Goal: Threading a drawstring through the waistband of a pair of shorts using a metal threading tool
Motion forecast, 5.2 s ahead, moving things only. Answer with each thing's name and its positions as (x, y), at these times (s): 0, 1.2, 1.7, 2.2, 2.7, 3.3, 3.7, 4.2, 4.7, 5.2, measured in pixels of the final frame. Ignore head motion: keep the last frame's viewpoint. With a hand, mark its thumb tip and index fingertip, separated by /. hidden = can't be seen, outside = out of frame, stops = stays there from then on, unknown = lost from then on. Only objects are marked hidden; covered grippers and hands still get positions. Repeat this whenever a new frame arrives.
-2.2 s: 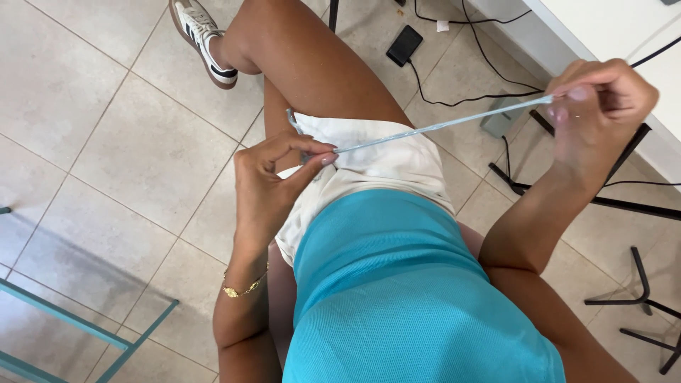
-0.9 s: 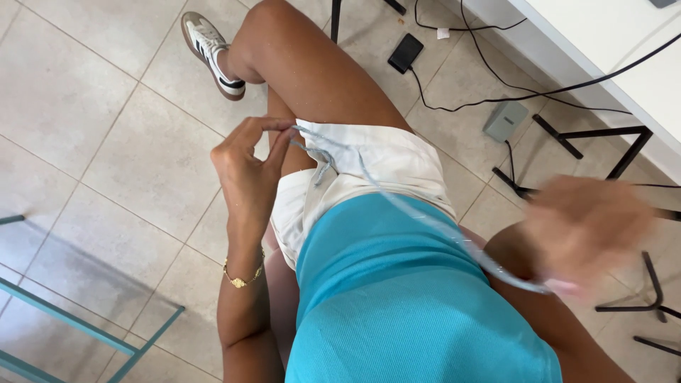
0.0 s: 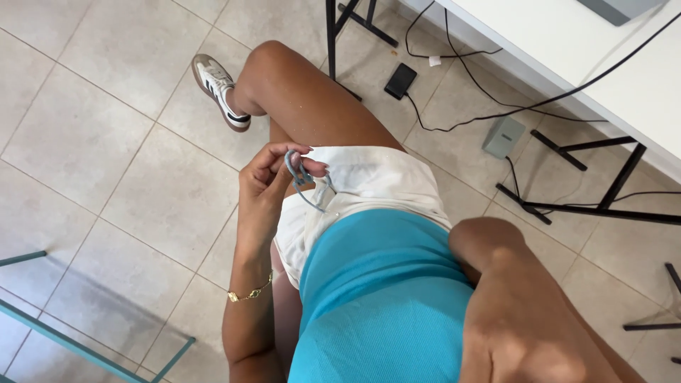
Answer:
light blue fabric drawstring: (301, 179) (309, 174) (302, 174) (306, 175) (340, 135) (302, 146) (313, 204) (330, 212) (339, 211) (341, 210)
left hand: (298, 157)/(309, 149) (303, 168)/(295, 164) (300, 160)/(291, 154) (303, 158)/(302, 145) (297, 158)/(302, 144) (248, 156)/(257, 149) (323, 208)/(316, 188) (352, 227)/(350, 223) (360, 226)/(356, 232) (360, 226)/(355, 230)

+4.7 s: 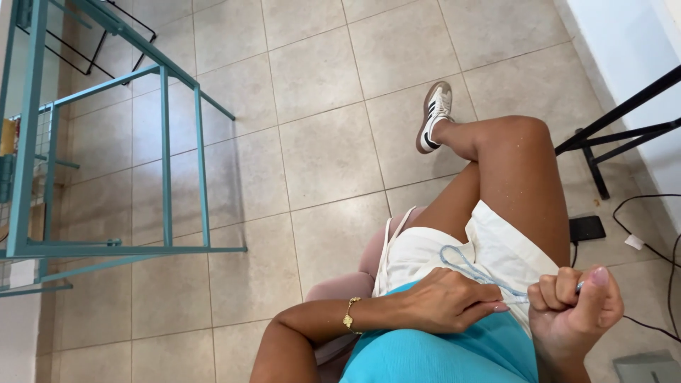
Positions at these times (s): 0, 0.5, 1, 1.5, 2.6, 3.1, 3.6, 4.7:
light blue fabric drawstring: (495, 281) (497, 282) (486, 266) (492, 275) stops
left hand: (501, 308)/(485, 308) (502, 308)/(487, 306) (481, 270)/(486, 252) (478, 273)/(487, 264) (452, 342)/(440, 339) (433, 335)/(428, 335) (466, 348)/(464, 330) (469, 339)/(474, 305)
right hand: (596, 268)/(587, 302) (612, 267)/(597, 301) (494, 262)/(500, 248) (477, 274)/(479, 268) (498, 362)/(484, 357) (498, 365)/(484, 358) (484, 352)/(477, 347) (480, 342)/(471, 336)

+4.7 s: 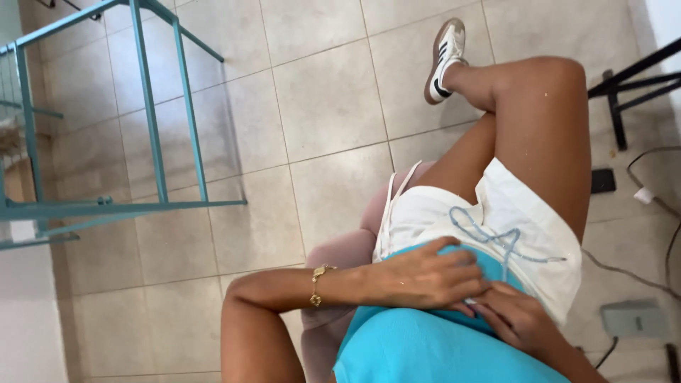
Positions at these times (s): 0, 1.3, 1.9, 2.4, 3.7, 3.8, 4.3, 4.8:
light blue fabric drawstring: (504, 240) (526, 240) (527, 260) (562, 300) (502, 177) (500, 179) (506, 189) (483, 203)
left hand: (473, 312)/(482, 278) (332, 217)/(332, 223) (408, 269)/(404, 275) (281, 253)/(282, 261) (297, 120)/(305, 108) (302, 120)/(309, 110) (297, 106)/(306, 112) (327, 127)/(342, 121)
right hand: (481, 307)/(472, 300) (577, 249)/(573, 267) (554, 266)/(559, 268) outside (595, 203)/(581, 222) (600, 208)/(582, 228) (586, 226)/(561, 240) (530, 226)/(518, 204)

